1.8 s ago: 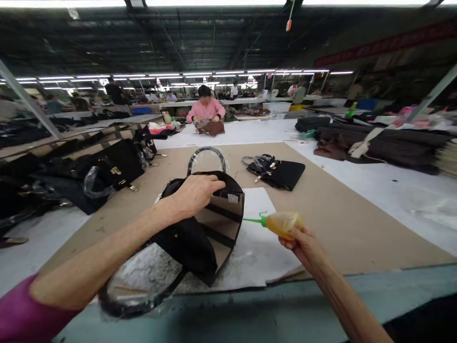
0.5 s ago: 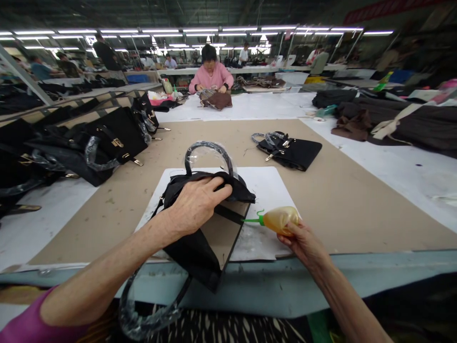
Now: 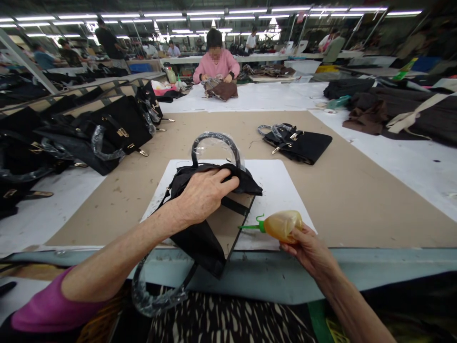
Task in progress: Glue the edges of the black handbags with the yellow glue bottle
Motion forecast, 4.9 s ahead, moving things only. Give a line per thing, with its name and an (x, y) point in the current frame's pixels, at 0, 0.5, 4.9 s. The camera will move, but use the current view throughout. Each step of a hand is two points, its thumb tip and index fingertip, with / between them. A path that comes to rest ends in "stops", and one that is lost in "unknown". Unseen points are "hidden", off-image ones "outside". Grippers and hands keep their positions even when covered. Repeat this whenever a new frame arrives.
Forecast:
yellow glue bottle with green nozzle: (282, 226) (277, 248) outside
black handbag with wrapped handles: (211, 219) (211, 215) (223, 201)
left hand: (218, 185)/(233, 184) (220, 186)/(234, 184) (254, 164)/(240, 176)
right hand: (287, 227)/(282, 221) (283, 250)/(278, 242) outside

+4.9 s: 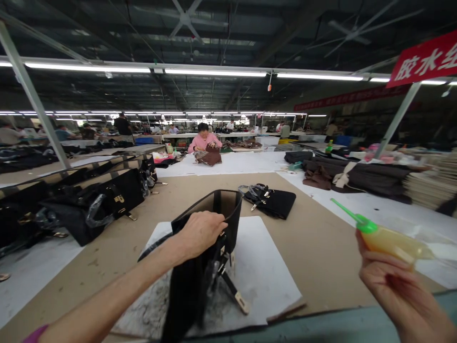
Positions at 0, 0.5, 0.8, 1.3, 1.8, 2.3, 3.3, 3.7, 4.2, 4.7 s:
yellow glue bottle with green nozzle: (391, 245) (350, 211) (328, 212) (271, 177) (260, 180) (264, 182) (279, 190) (298, 217) (282, 226) (277, 222)
black handbag with wrapped handles: (204, 257) (210, 251) (218, 250) (222, 248) (224, 247) (227, 245) (224, 238) (185, 252) (190, 264) (191, 264)
left hand: (225, 224)/(217, 234) (190, 223)/(191, 222) (206, 220)/(194, 219) (214, 227)/(199, 222) (192, 221)/(195, 214) (208, 220)/(197, 216) (200, 196)/(202, 198) (208, 193)/(210, 194) (218, 219)/(220, 217) (219, 220)/(222, 219)
right hand: (393, 262)/(431, 255) (350, 229)/(336, 203) (335, 214)/(327, 191) (270, 187)/(262, 175) (258, 189)/(248, 182) (258, 191)/(255, 184) (272, 202)/(266, 192) (301, 234)/(302, 221) (285, 232)/(282, 223) (278, 226)/(275, 215)

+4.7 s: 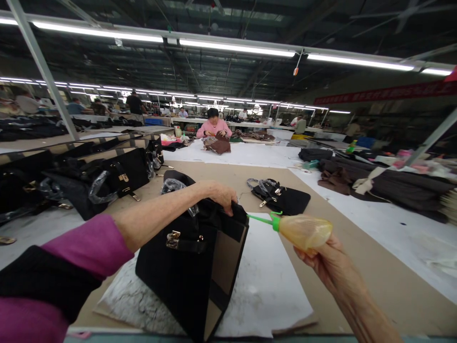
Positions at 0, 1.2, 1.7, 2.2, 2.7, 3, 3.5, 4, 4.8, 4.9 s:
yellow glue bottle with green nozzle: (303, 232) (290, 269) (276, 290) (271, 296) (268, 254) (259, 245) (257, 258) (257, 266) (260, 287) (260, 295)
black handbag with wrapped handles: (194, 262) (194, 262) (197, 258) (194, 255) (174, 227) (163, 238) (156, 259) (145, 282) (147, 286) (147, 286)
left hand: (229, 216)/(232, 216) (230, 219)/(232, 218) (231, 220)/(233, 220) (228, 216)/(229, 214) (209, 212)/(215, 214) (204, 225)/(211, 225) (196, 244)/(205, 239) (190, 270)/(203, 254) (192, 273)/(203, 257) (193, 272)/(203, 256)
right hand: (306, 237)/(299, 222) (291, 272)/(286, 259) (280, 292)/(274, 279) (277, 299)/(270, 290) (271, 256)/(268, 250) (261, 246)/(259, 241) (260, 257)/(256, 255) (261, 267)/(259, 262) (267, 288)/(261, 282) (267, 294)/(261, 289)

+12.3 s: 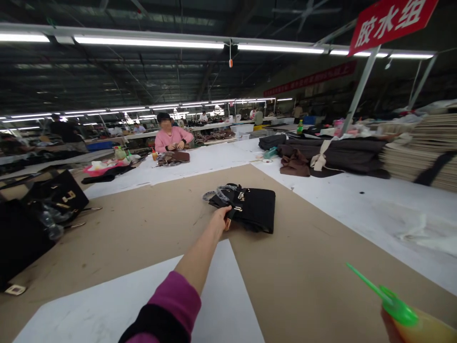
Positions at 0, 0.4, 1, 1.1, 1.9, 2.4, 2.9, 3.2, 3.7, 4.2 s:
yellow glue bottle with green nozzle: hidden hidden hidden hidden hidden hidden (136, 273) (132, 260) (116, 283) (76, 272)
black handbag with wrapped handles: hidden (235, 203) (216, 270) (211, 279) outside outside outside hidden hidden hidden

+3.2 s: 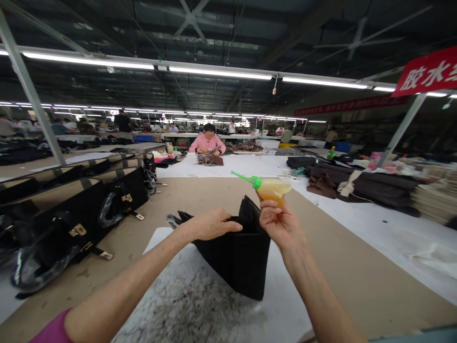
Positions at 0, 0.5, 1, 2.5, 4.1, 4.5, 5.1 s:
yellow glue bottle with green nozzle: (273, 191) (272, 194) (258, 189) (259, 191) hidden (327, 250) (327, 247)
black handbag with wrapped handles: (232, 251) (217, 266) (210, 260) (218, 254) (220, 282) stops
left hand: (239, 229)/(231, 233) (212, 240)/(214, 242) (187, 236)/(192, 222) (213, 234)/(212, 223) (244, 232)/(246, 231) stops
right hand: (277, 191)/(272, 189) (273, 195)/(268, 192) (261, 187)/(255, 187) (266, 198)/(259, 188) unknown

